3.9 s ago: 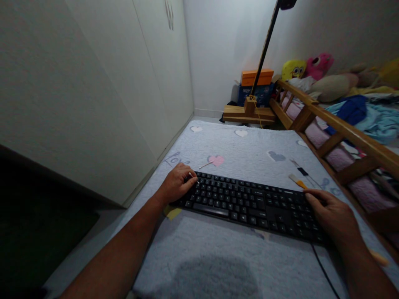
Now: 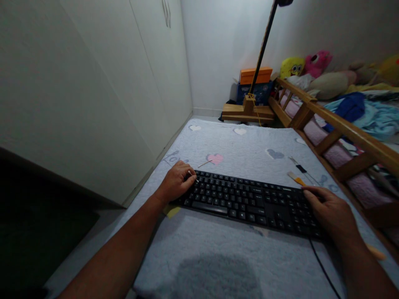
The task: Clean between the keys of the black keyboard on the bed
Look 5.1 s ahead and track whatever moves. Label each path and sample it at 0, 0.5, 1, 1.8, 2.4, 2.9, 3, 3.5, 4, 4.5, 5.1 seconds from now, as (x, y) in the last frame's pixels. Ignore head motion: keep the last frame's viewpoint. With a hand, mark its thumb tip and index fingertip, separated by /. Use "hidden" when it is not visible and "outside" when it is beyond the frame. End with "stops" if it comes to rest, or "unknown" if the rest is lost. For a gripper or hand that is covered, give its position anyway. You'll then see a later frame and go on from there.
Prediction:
cotton swab: (192, 175) (194, 175) (197, 177) (198, 175) (203, 174) (206, 173) (206, 174) (203, 176) (199, 174) (204, 176) (204, 174)
left hand: (195, 176)/(194, 181) (197, 176)/(195, 181) (200, 177)/(198, 182) (201, 174)/(201, 179) (206, 174)/(205, 178) (208, 175)/(208, 179) (207, 176)/(207, 181) (204, 177)/(203, 182) (201, 176)/(200, 180) (206, 178)/(205, 183) (206, 175)/(206, 179)

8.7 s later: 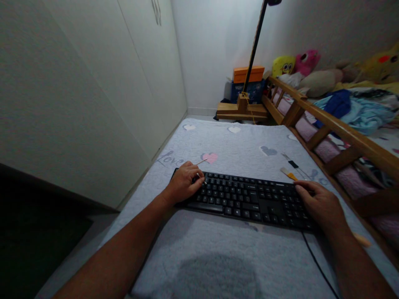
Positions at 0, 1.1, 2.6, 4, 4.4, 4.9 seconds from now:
cotton swab: (201, 178) (202, 177) (205, 178) (209, 178) stops
left hand: (203, 178)/(202, 183) (205, 178)/(203, 184) (207, 177)/(207, 182) (212, 180)/(211, 184) (213, 178)/(212, 181) (212, 180)/(211, 185)

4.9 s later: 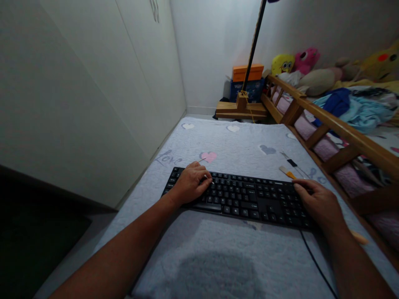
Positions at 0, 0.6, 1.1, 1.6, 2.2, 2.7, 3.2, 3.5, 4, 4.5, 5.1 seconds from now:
cotton swab: (208, 178) (204, 177) (206, 177) (209, 178) (210, 175) (212, 173) (214, 173) (216, 173) (215, 172) (221, 172) (224, 175)
left hand: (210, 179)/(210, 184) (206, 177)/(205, 182) (208, 178)/(207, 183) (211, 179)/(210, 183) (212, 175)/(212, 180) (214, 174)/(213, 179) (216, 175)/(215, 179) (217, 176)/(216, 179) (216, 177)/(216, 178) (214, 172)/(215, 174) (180, 162)/(183, 163)
right hand: (295, 185)/(292, 183) (296, 185)/(292, 183) (296, 184)/(291, 183) (295, 184)/(292, 183) (296, 184)/(292, 183) (296, 184)/(291, 183) (296, 184)/(293, 182) (289, 177)/(285, 174) (218, 174)/(213, 173) (221, 172)/(219, 173) (223, 175)/(218, 177)

